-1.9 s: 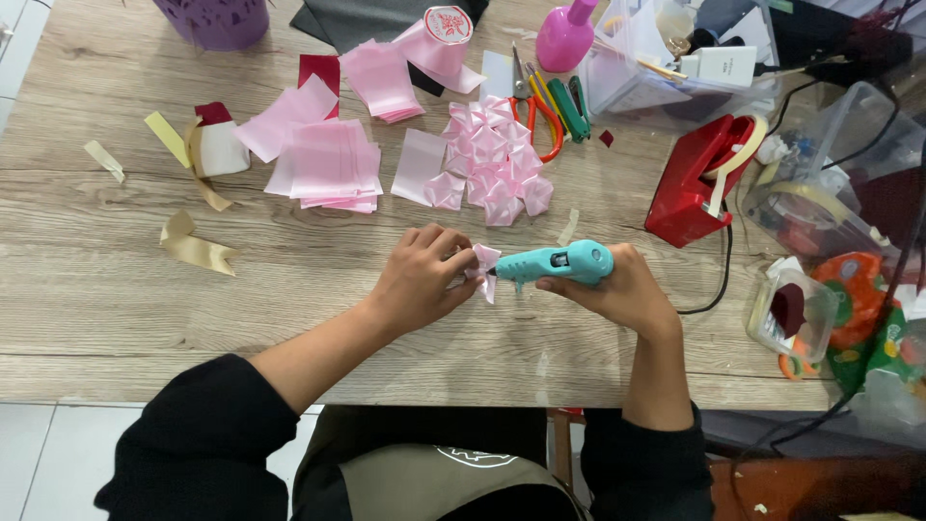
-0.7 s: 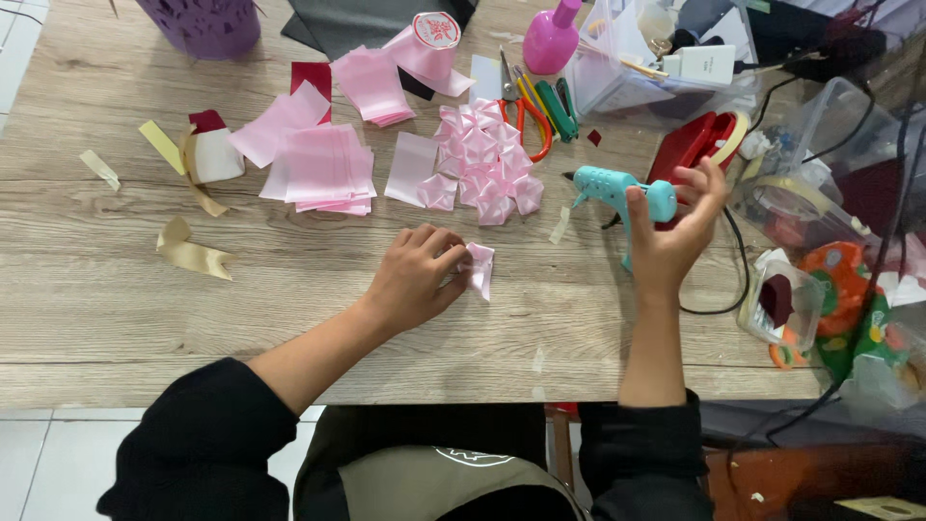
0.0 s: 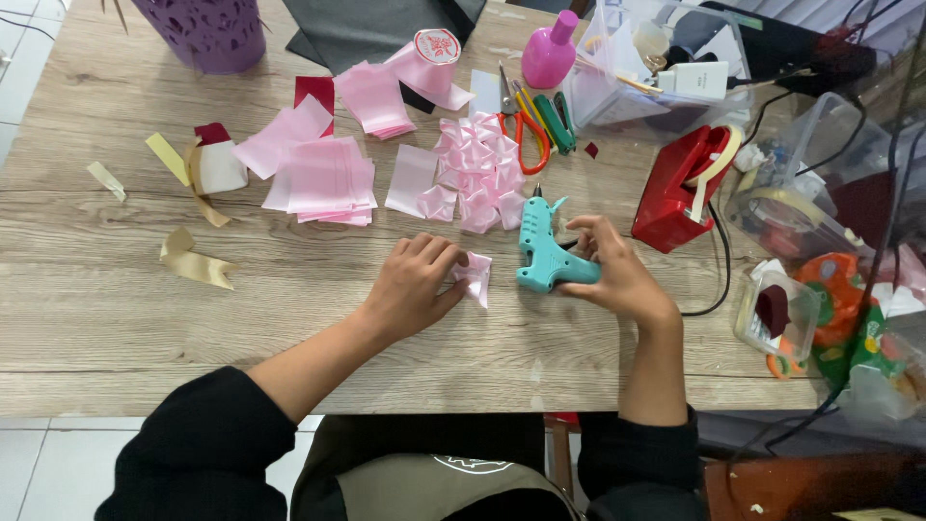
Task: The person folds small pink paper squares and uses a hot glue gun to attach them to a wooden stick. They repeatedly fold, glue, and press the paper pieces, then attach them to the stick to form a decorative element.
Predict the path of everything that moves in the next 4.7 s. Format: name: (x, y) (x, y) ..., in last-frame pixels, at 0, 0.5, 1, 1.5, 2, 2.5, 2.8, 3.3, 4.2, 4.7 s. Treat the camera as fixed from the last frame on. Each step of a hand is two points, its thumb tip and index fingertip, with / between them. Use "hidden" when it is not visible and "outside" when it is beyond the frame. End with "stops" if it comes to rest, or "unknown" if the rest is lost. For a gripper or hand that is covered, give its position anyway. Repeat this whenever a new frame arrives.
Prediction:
turquoise hot glue gun: (546, 252) (621, 203) (624, 193) stops
folded pink ribbon piece: (475, 276) (476, 276) (475, 276) (477, 275) (477, 276) (475, 271) (473, 268) (474, 269) (472, 267) (479, 252)
left hand: (462, 282)/(461, 267) (463, 281)/(463, 268) (461, 281)/(461, 267) (465, 282)/(463, 266) (465, 282)/(462, 269) (465, 279)/(460, 270) (464, 281)/(461, 271) (469, 280)/(457, 276) (469, 286)/(476, 236) (475, 273)/(466, 228)
right hand: (564, 297)/(573, 232) (621, 243)/(634, 207) (612, 224)/(664, 181) (578, 232)/(570, 208) (536, 242)/(523, 227) (481, 298)/(477, 295) (483, 294)/(485, 289) (481, 280)/(482, 276) (487, 268)/(486, 256) (481, 266)/(482, 260)

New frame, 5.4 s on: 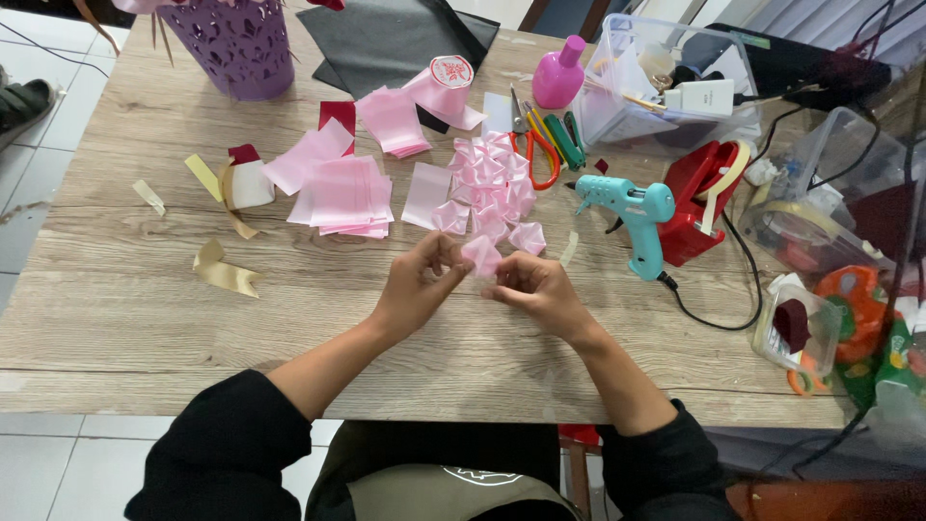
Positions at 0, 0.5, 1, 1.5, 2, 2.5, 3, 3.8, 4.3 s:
turquoise hot glue gun: (634, 204) (634, 204) (634, 204) (630, 205) (618, 235) (609, 258) (593, 263) (589, 260) (613, 247)
folded pink ribbon piece: (482, 255) (488, 229) stops
pink ribbon square: (427, 194) (427, 194) (431, 183) (433, 182) (492, 291) stops
left hand: (470, 266)/(457, 264) (454, 209)/(457, 186) (420, 223)/(420, 210) (430, 208)/(427, 215) (475, 293)/(470, 289) (495, 296)/(475, 297) (478, 301)/(500, 278) (480, 304)/(506, 276) (480, 307)/(498, 282)
right hand: (487, 292)/(490, 279) (515, 259)/(518, 259) (620, 222)/(680, 216) (603, 229)/(635, 216) (580, 255)/(597, 236) (588, 285)/(597, 266) (579, 287)/(602, 275) (578, 283)/(608, 277) (600, 273)/(618, 263)

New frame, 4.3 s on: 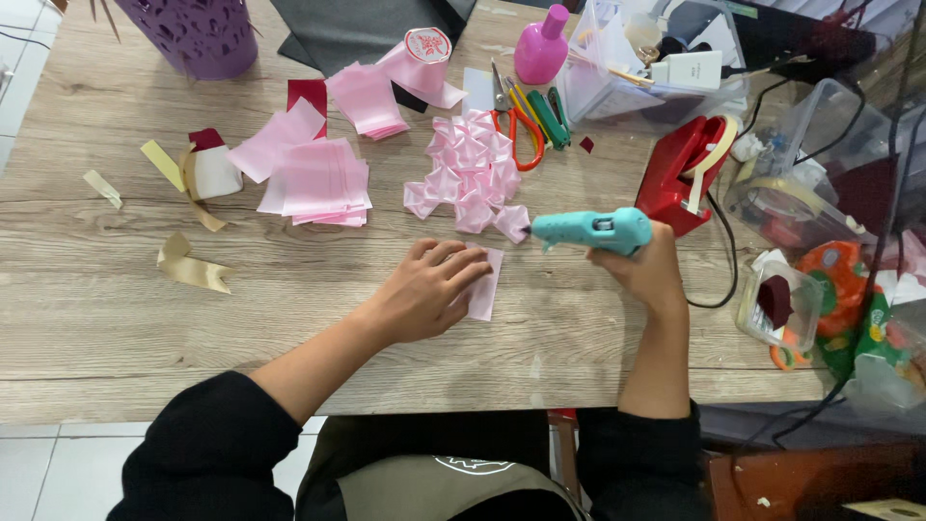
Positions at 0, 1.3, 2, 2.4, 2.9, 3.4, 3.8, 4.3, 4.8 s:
turquoise hot glue gun: (602, 230) (617, 208) (617, 208) (617, 208) (617, 208) (617, 208) (617, 208) (618, 205) (581, 244)
pink ribbon square: (483, 282) (483, 280) (483, 274) (477, 278) (478, 279) (478, 278) (477, 277) (460, 248) (455, 246)
left hand: (467, 296)/(485, 270) (475, 292)/(470, 280) (469, 295)/(457, 278) (469, 296)/(455, 263) (470, 294)/(467, 258) (472, 293)/(468, 267) (474, 292)/(461, 270) (467, 281)/(467, 273) (461, 281)/(473, 270)
right hand: (589, 257)/(608, 246) (519, 269)/(520, 265) (489, 266)/(494, 246) (487, 262)/(479, 260) (490, 264)/(480, 263) (493, 266)/(483, 265) (494, 268)/(483, 263) (586, 236)/(628, 211) (552, 265)/(578, 263)

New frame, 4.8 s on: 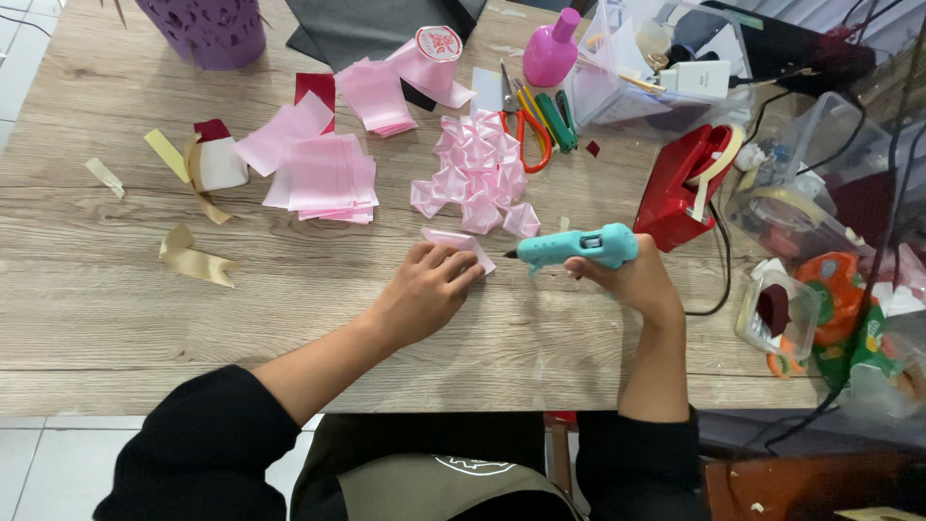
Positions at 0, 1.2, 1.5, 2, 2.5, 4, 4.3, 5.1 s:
turquoise hot glue gun: (587, 247) (628, 219) (620, 208) stops
pink ribbon square: (462, 246) (463, 245) (465, 249) (472, 245) (473, 252) (465, 254) (468, 255) (473, 280)
left hand: (467, 281)/(479, 271) (475, 281)/(477, 274) (472, 277)/(465, 276) (469, 268)/(463, 268) (469, 270)/(459, 277) (458, 285)/(466, 266) (448, 289)/(455, 274) (451, 278)/(468, 263)
right hand: (558, 268)/(583, 267) (581, 229)/(611, 242) (577, 212)/(604, 223) (509, 262)/(504, 247) (490, 270)/(491, 266) (471, 266)/(480, 263) (478, 262)/(488, 244) (539, 231)/(533, 226)

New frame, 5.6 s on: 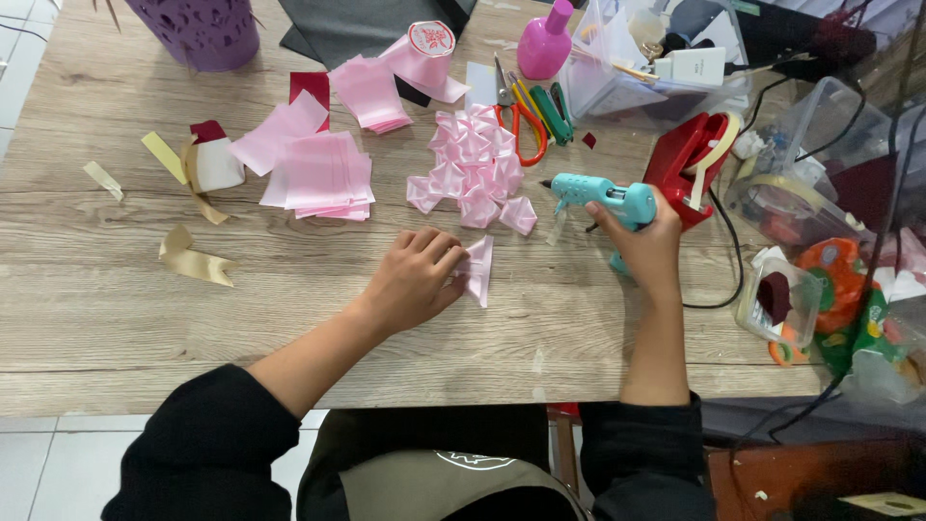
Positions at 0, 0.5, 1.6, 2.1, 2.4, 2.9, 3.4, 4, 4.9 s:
turquoise hot glue gun: (613, 200) (574, 243) (552, 250) (614, 192) stops
right hand: (589, 207)/(628, 199) (545, 263)/(571, 262) (531, 270)/(578, 270) (577, 204)/(602, 198) (620, 203)/(659, 195) (490, 255)/(490, 247) (487, 264)/(490, 263) (493, 268)/(486, 268) (619, 207)/(690, 189)

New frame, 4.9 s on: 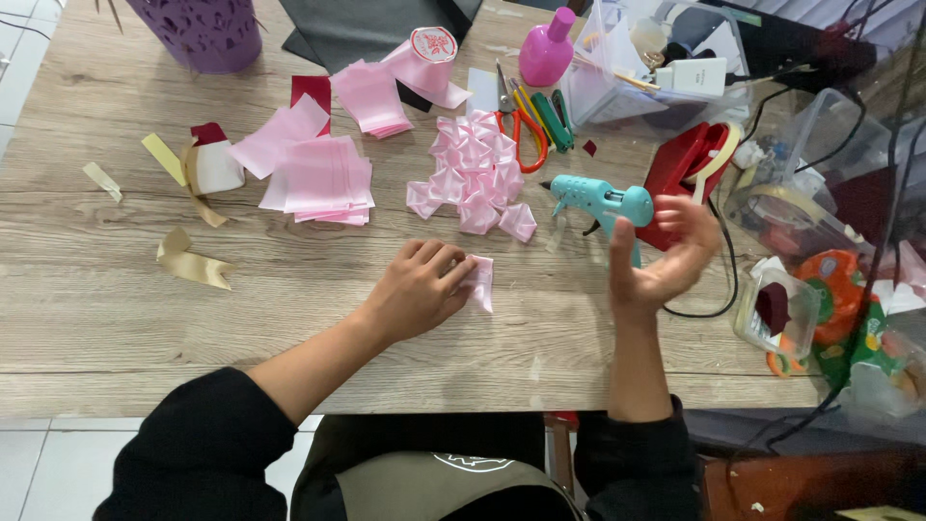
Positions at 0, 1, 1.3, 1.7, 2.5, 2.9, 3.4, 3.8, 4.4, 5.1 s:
turquoise hot glue gun: (611, 204) (553, 261) (552, 261) (549, 263) (614, 206) stops
left hand: (468, 286)/(471, 264) (464, 284)/(467, 258) (464, 283)/(467, 257) (464, 282)/(467, 257) (464, 281)/(469, 254) (464, 284)/(466, 257) (463, 280)/(465, 255) (462, 283)/(465, 255) (464, 285)/(467, 249) (470, 288)/(468, 243)
right hand: (617, 217)/(688, 199) (533, 281)/(580, 282) (528, 278)/(585, 279) (524, 282)/(578, 281) (584, 211)/(615, 230) (606, 216)/(685, 182) (475, 300)/(468, 294) (474, 291)/(477, 286) (479, 280)/(483, 274) (490, 264)/(483, 232)

